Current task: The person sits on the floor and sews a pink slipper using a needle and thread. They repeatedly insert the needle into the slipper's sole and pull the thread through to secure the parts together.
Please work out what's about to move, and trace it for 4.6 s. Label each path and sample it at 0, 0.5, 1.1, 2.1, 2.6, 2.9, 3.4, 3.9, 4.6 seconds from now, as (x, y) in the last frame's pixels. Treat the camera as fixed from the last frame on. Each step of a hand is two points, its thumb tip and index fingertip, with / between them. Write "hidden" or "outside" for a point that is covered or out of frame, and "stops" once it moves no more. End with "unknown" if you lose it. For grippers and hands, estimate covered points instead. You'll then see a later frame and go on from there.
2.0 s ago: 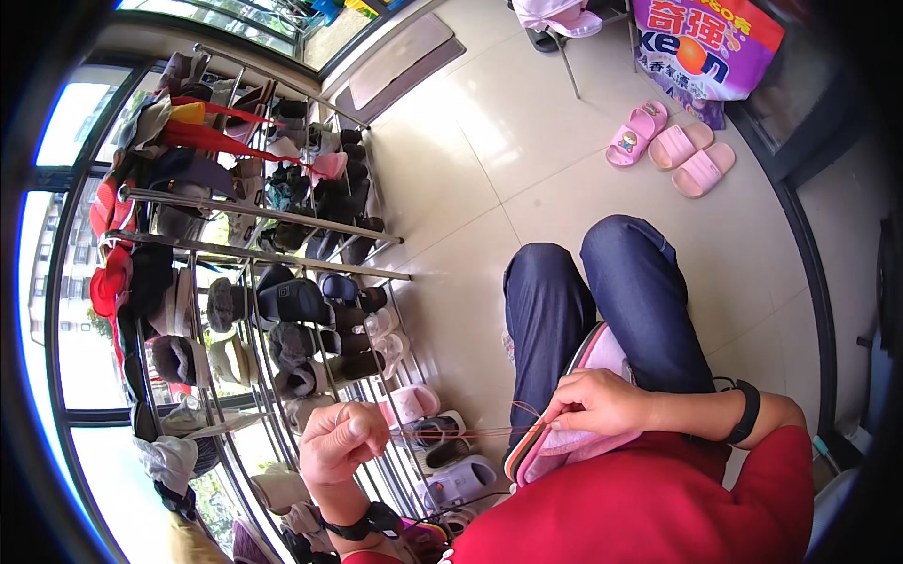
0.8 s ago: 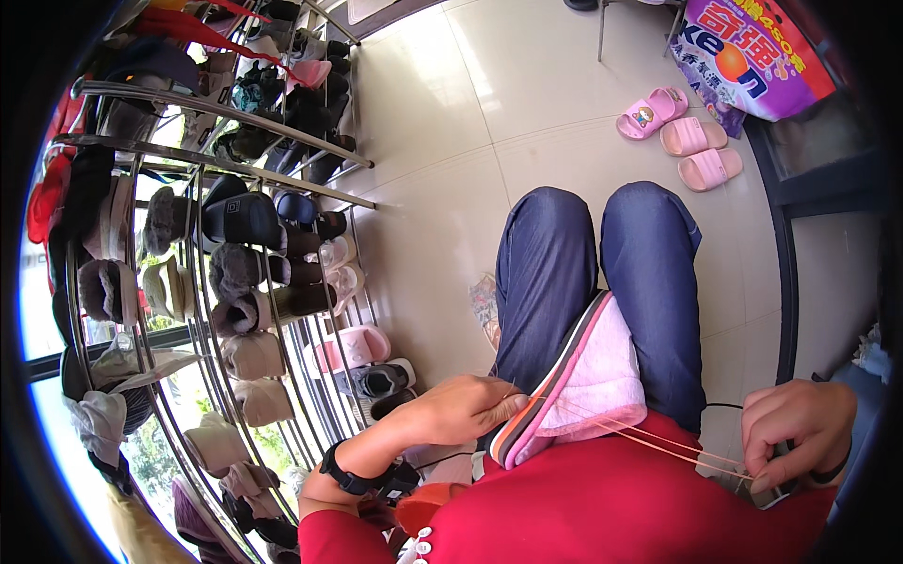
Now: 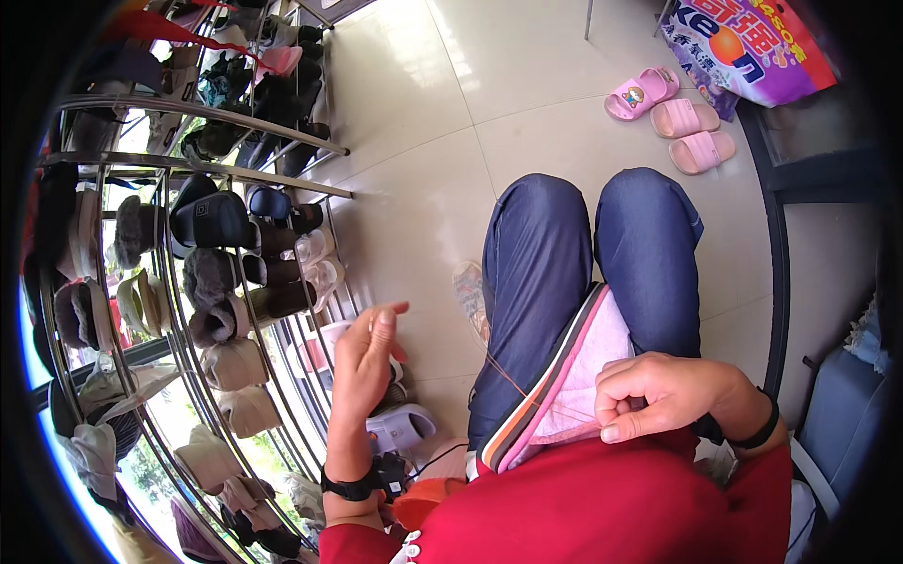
pink fabric slipper with striped sole: (567, 378) (563, 380) (559, 391) (602, 429) (591, 400) (552, 406) (551, 440) (544, 430) (543, 420)
sewing needle with orange thread: (515, 388) (559, 412) (511, 386) (592, 325) (735, 356) (607, 335) (543, 403) (543, 425) (522, 384)
left hand: (389, 311)/(404, 315) (520, 397)/(516, 431) (382, 319)/(415, 317) (462, 333)/(456, 324) (536, 442)/(514, 350) (491, 449)/(474, 398) (506, 416)/(472, 368) (515, 436)/(532, 412) (518, 423)/(523, 409)
right hand: (604, 441)/(614, 426) (600, 439)/(606, 426) (578, 391)/(577, 384) (719, 276)/(714, 291) (837, 277)/(824, 282) (609, 339)/(583, 312) (545, 408)/(551, 400) (546, 436)/(551, 437) (536, 378)/(545, 372)

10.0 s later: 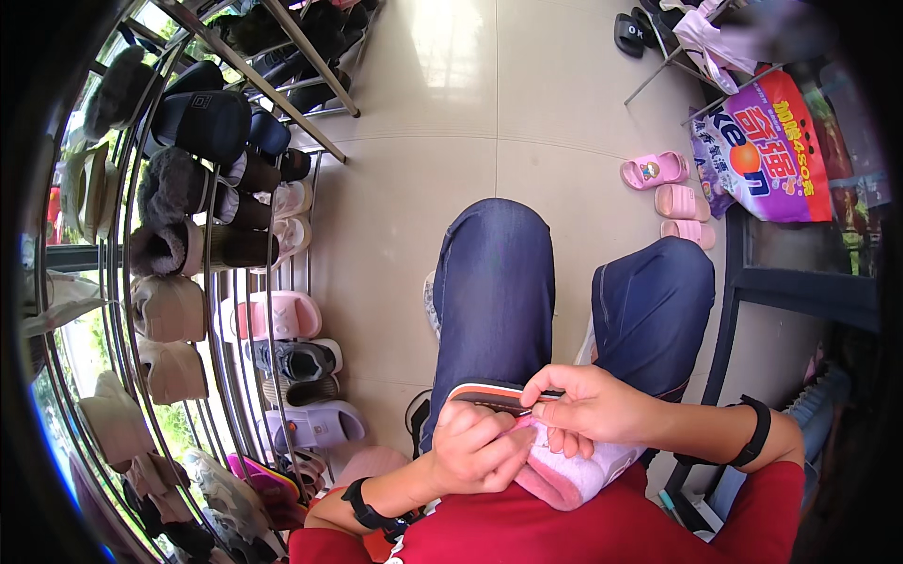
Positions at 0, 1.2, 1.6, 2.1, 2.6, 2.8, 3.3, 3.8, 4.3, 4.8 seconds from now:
sewing needle with orange thread: (526, 413) (540, 413) (544, 412) (546, 418) (543, 416) (530, 412) (561, 414) (509, 412) (642, 353) (495, 413)
left hand: (520, 443)/(533, 432) (518, 438)/(524, 430) (521, 442)/(531, 428) (518, 442)/(527, 426) (511, 437)/(523, 422) (506, 435)/(518, 424) (502, 414)/(503, 397) (477, 401)/(473, 413) (469, 381)/(477, 394) (481, 411)/(495, 393)
right hand: (539, 407)/(528, 405) (555, 408)/(568, 395) (557, 410)/(574, 396) (560, 407)/(574, 396) (570, 400)/(574, 387) (550, 407)/(557, 402) (563, 412)/(560, 396) (537, 461)/(547, 438) (745, 261)/(750, 277) (491, 420)/(487, 422)

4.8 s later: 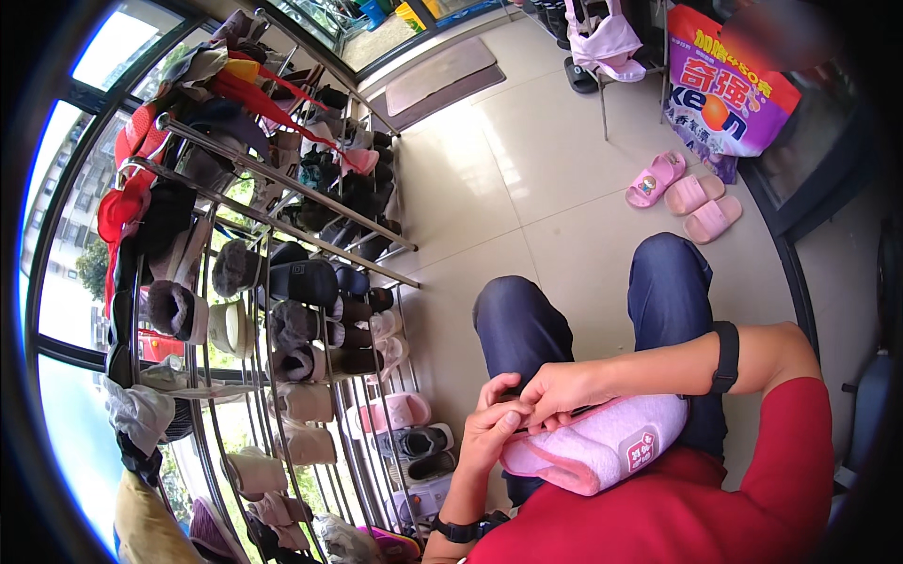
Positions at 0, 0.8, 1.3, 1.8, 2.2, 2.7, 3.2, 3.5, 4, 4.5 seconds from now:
pink fabric slipper with striped sole: (595, 440) (585, 444) (565, 430) (560, 424) (557, 425) (557, 427) (553, 425) (553, 425) (584, 412) (591, 416)
sewing needle with orange thread: (529, 419) (537, 399) (536, 405) (550, 408) (548, 409) (549, 413) (542, 408) (544, 409) (560, 390) (562, 388)
left hand: (517, 418)/(526, 404) (546, 441)/(518, 414) (545, 447)/(542, 426) (540, 459)/(548, 421) (540, 458)/(550, 423) (542, 460)/(552, 424) (542, 460)/(551, 424) (544, 445)/(541, 415) (552, 410)/(525, 363) (558, 406)/(536, 366)
right hand: (524, 422)/(528, 428) (544, 389)/(545, 399) (540, 397)/(548, 393) (561, 408)/(562, 399) (560, 409)/(558, 400) (564, 414)/(559, 403) (563, 403)/(563, 394) (555, 405)/(560, 396) (556, 386)/(567, 381) (563, 383)/(572, 379)

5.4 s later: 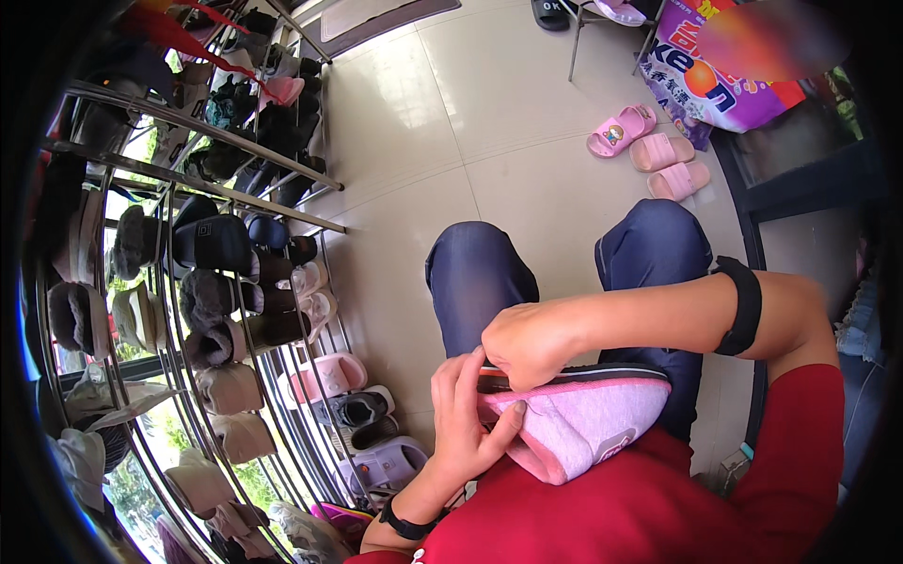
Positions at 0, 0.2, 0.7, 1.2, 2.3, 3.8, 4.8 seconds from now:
pink fabric slipper with striped sole: (576, 416) (579, 414) (562, 410) (567, 422) (561, 424) (563, 429) (549, 408)
sewing needle with orange thread: (515, 391) (515, 378) (523, 380) (507, 404) (655, 380) (503, 393) (498, 419)
left hand: (519, 406)/(479, 349) (513, 405)/(484, 363) (507, 425)/(512, 436) (490, 404)/(512, 405) (508, 447)/(508, 414) (513, 446)/(507, 432) (425, 425)/(465, 440)
right hand: (531, 371)/(536, 366) (531, 368)/(532, 355) (587, 354)/(597, 355) (527, 428)/(525, 420) (783, 291)/(774, 288) (501, 423)/(524, 427) (527, 463)/(537, 439)

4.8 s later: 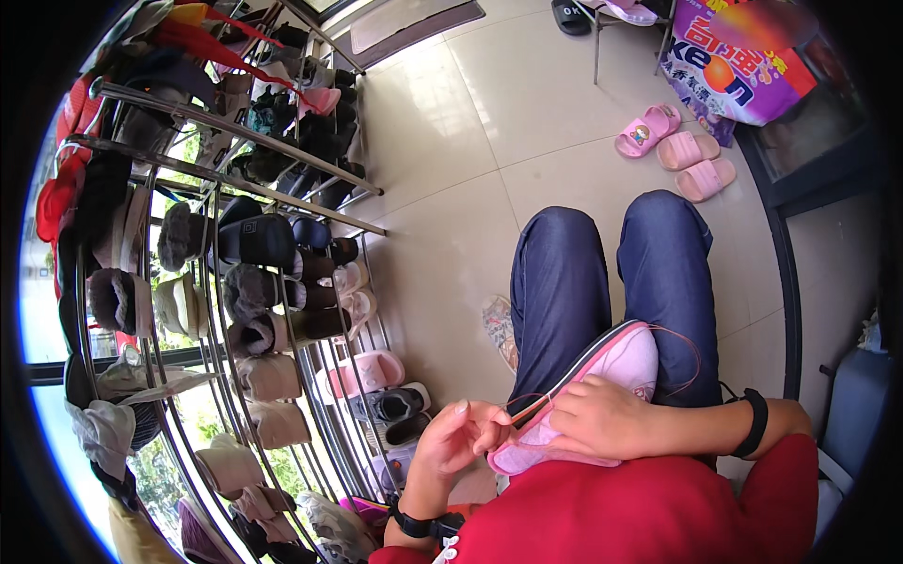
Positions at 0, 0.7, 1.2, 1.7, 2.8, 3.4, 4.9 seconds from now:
pink fabric slipper with striped sole: (578, 395) (578, 398) (574, 400) (583, 414) (596, 419) (602, 401) (598, 398)
sewing needle with orange thread: (529, 403) (512, 391) (498, 395) (542, 408) (580, 390) (566, 437) (564, 438)
left hand: (458, 406)/(496, 421) (485, 375)/(495, 337) (505, 393)/(494, 370) (530, 430)/(512, 420) (543, 427)/(533, 410) (560, 441)/(542, 412) (555, 435)/(547, 405)
right hand: (556, 450)/(566, 426) (565, 447)/(574, 432) (565, 438)/(576, 427) (592, 367)/(607, 388) (589, 379)/(601, 374) (579, 440)/(578, 430) (583, 436)/(572, 432)

